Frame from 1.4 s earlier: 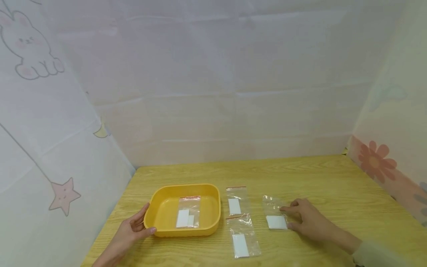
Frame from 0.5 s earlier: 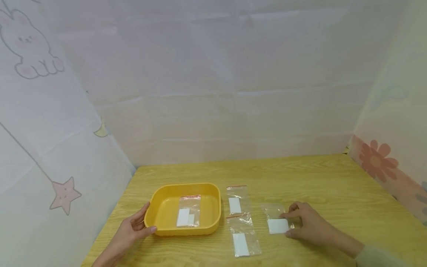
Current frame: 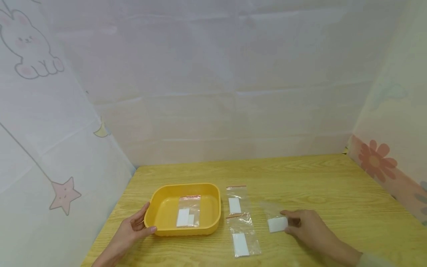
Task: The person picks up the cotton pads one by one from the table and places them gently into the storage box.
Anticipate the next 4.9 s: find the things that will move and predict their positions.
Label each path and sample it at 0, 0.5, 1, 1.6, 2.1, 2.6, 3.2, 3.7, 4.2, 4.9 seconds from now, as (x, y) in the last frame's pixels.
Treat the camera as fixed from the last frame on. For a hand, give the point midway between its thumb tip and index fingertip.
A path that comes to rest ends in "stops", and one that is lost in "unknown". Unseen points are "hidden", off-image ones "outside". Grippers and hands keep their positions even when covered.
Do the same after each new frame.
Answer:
cotton pad in clear zip bag: (277, 220) (275, 219) (276, 217) (266, 199) (240, 192) (207, 194) (189, 205) (187, 210) stops
right hand: (287, 224) (283, 215) (283, 215) (270, 197) (246, 188) (209, 188) (188, 201) (188, 208) (190, 211) (196, 212)

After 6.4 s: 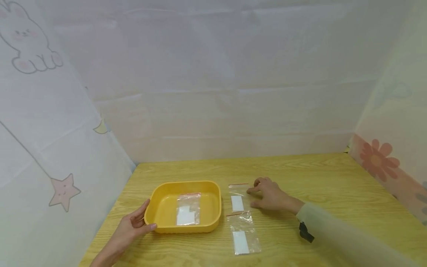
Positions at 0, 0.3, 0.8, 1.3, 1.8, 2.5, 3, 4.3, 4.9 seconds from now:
cotton pad in clear zip bag: (240, 199) (252, 198) (256, 198) (257, 199) (259, 198) (257, 201) (257, 201) (246, 185) (212, 183)
right hand: (253, 200) (266, 201) (267, 200) (267, 200) (268, 201) (267, 201) (265, 197) (250, 185) (215, 181)

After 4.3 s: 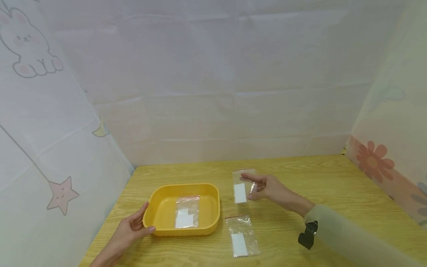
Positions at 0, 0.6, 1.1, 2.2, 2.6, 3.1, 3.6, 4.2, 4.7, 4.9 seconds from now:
cotton pad in clear zip bag: (244, 187) (211, 185) (188, 200) (185, 212) stops
cotton pad in clear zip bag: (242, 237) (242, 237) (242, 237) (242, 237) (242, 237) (242, 237) (242, 237) (243, 237) (250, 229) (257, 221)
right hand: (249, 186) (213, 183) (189, 198) (186, 213) (186, 213) (190, 215) (204, 206) (250, 233) (259, 230) (266, 222)

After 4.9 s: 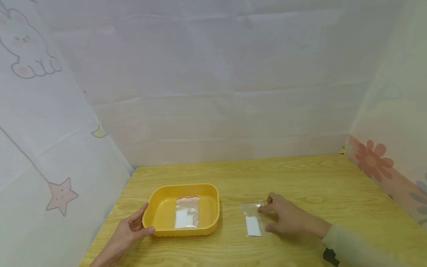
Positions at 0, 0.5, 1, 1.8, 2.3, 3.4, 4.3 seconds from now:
cotton pad in clear zip bag: (256, 220) (254, 216) (255, 215) (253, 215) (256, 213) (233, 189) (186, 202)
right hand: (265, 221) (265, 219) (264, 219) (265, 217) (264, 211) (238, 188) (189, 201)

